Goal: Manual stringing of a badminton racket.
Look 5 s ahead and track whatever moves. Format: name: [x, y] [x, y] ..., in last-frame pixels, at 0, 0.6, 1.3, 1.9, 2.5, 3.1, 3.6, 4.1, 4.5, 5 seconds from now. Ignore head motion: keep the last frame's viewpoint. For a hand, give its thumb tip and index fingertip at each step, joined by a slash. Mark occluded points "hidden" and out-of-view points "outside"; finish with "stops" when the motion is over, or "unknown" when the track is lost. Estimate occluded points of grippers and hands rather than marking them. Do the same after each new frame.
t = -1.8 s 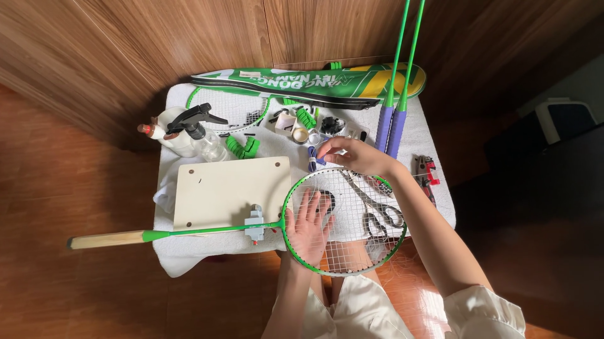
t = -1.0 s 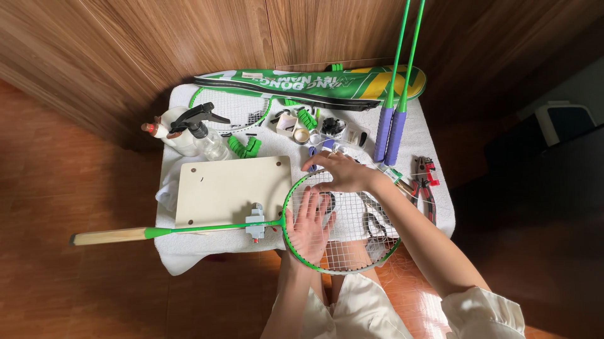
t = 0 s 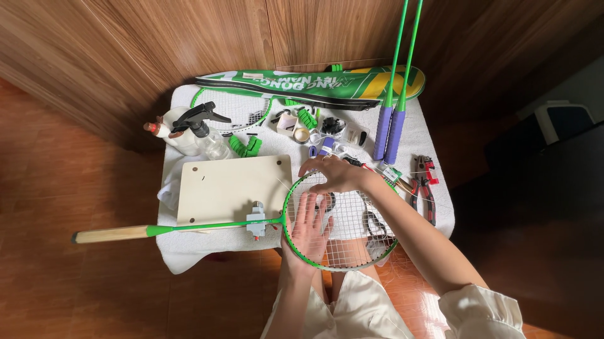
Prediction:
thin white racket string: [304, 185] [303, 192] [312, 197] [304, 191] [297, 193] stops
right hand: [310, 194]/[300, 175] [310, 201]/[308, 192] [322, 206]/[319, 199] [314, 200]/[302, 184] [307, 201]/[292, 181] [306, 201]/[295, 194] [309, 199]/[297, 191] [304, 202]/[291, 186] stops

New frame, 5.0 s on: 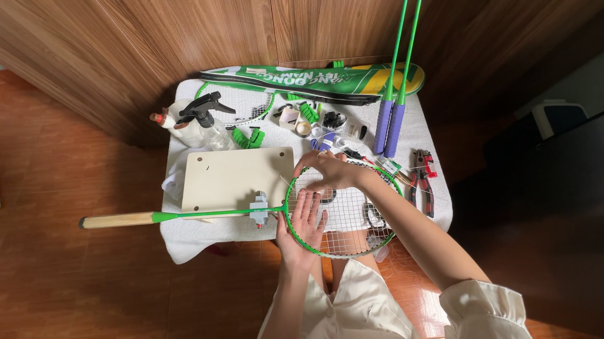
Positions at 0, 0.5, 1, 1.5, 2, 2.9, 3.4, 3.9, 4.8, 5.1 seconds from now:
thin white racket string: [297, 186] [301, 189] [301, 188] [311, 193] [311, 187] [303, 193] [306, 198] stops
left hand: [277, 209]/[304, 190] [278, 208]/[301, 190] [278, 208]/[300, 192] [277, 207]/[300, 191] [278, 207]/[299, 191] [280, 212]/[303, 196] [280, 215]/[301, 199] [285, 216]/[300, 200] [282, 219]/[303, 201] [280, 220]/[302, 202]
right hand: [310, 193]/[297, 177] [309, 195]/[304, 187] [306, 191]/[306, 186] [316, 208]/[317, 194] [314, 188]/[310, 179] [311, 202]/[301, 183] [307, 205]/[305, 198] [305, 205]/[307, 197] [312, 207]/[305, 197] [309, 210]/[302, 197]

